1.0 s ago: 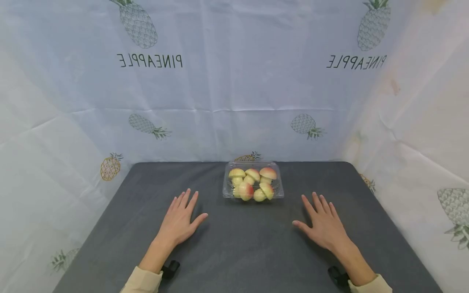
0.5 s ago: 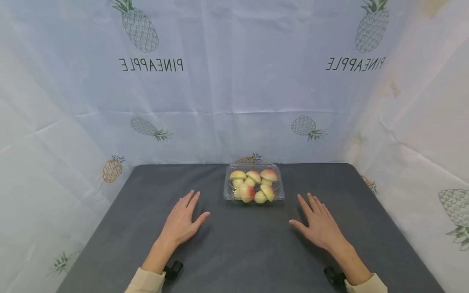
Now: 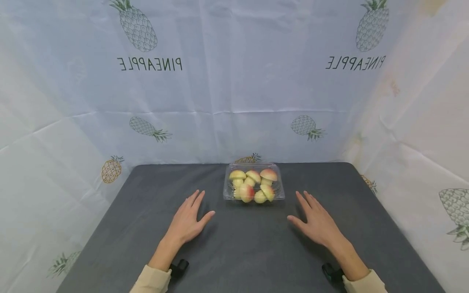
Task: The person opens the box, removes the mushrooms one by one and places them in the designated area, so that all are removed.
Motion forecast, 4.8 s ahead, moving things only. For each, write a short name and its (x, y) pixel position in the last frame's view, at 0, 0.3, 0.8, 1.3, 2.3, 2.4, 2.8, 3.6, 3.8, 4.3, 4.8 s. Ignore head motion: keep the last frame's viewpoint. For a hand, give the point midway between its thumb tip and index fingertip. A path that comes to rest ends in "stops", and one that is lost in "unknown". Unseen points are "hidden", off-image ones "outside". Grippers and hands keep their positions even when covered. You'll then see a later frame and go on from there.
left hand: (207, 205) (210, 203) (215, 199) unknown
right hand: (294, 206) (293, 204) (290, 200) (288, 196) (285, 191) (284, 191) (282, 190) (279, 189) stops

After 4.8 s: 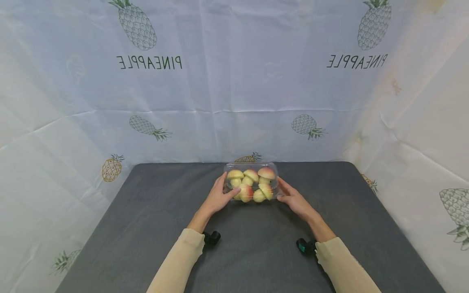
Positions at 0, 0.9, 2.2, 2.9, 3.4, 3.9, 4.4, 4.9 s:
clear plastic clamshell box: (251, 183) (251, 183) (250, 187) (250, 191) (251, 194) (252, 196) stops
yellow mushroom with reddish cap: (265, 176) (265, 177) (265, 180) (266, 185) (267, 187) (267, 190) stops
yellow mushroom with reddish cap: (263, 193) (263, 193) (261, 198) (262, 203) (264, 206) (263, 208) stops
left hand: (232, 181) (231, 180) (229, 183) (228, 187) (229, 190) (229, 193) (228, 197) (228, 197)
right hand: (278, 187) (278, 188) (277, 192) (277, 198) (278, 201) (278, 203) (277, 207) (276, 208)

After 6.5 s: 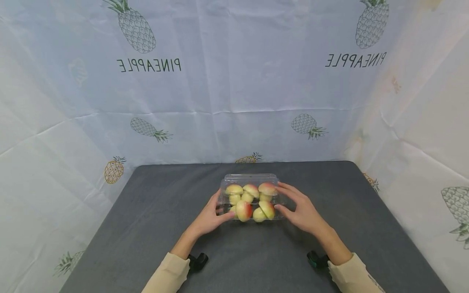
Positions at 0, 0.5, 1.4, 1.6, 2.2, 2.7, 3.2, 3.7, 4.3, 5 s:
right hand: (277, 200) (278, 194) (281, 182) (281, 181) (281, 176) (281, 172) (280, 169) (281, 165) stops

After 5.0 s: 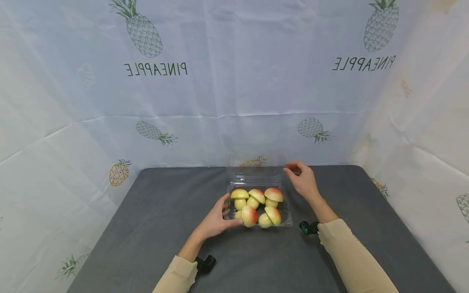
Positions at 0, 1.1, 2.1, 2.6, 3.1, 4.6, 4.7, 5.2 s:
right hand: (286, 168) (283, 179) (283, 183) (283, 184) (284, 186) (280, 192) (279, 192) (274, 195)

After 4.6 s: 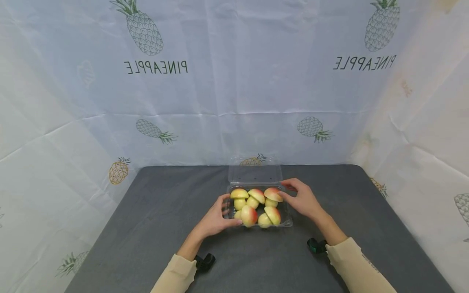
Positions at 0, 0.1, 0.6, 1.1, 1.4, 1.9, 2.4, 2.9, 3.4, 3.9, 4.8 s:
yellow mushroom with reddish cap: (273, 197) (273, 197) (273, 197) (273, 196) (272, 197) (273, 196) (274, 195) (276, 193) (282, 190) (290, 187) (297, 191)
right hand: (280, 190) (279, 191) (274, 194) (271, 196) (270, 197) (271, 196) (272, 194) (276, 192) (282, 188) (291, 183) (298, 187)

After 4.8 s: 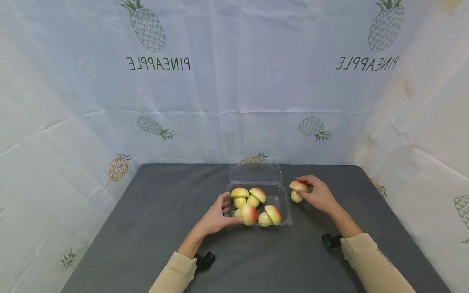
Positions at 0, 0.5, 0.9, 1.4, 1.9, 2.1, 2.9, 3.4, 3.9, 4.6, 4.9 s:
right hand: (299, 187) (298, 189) (297, 189) (299, 189) (298, 187) (297, 187) (288, 196) (281, 202) (273, 208) (265, 212) (263, 213)

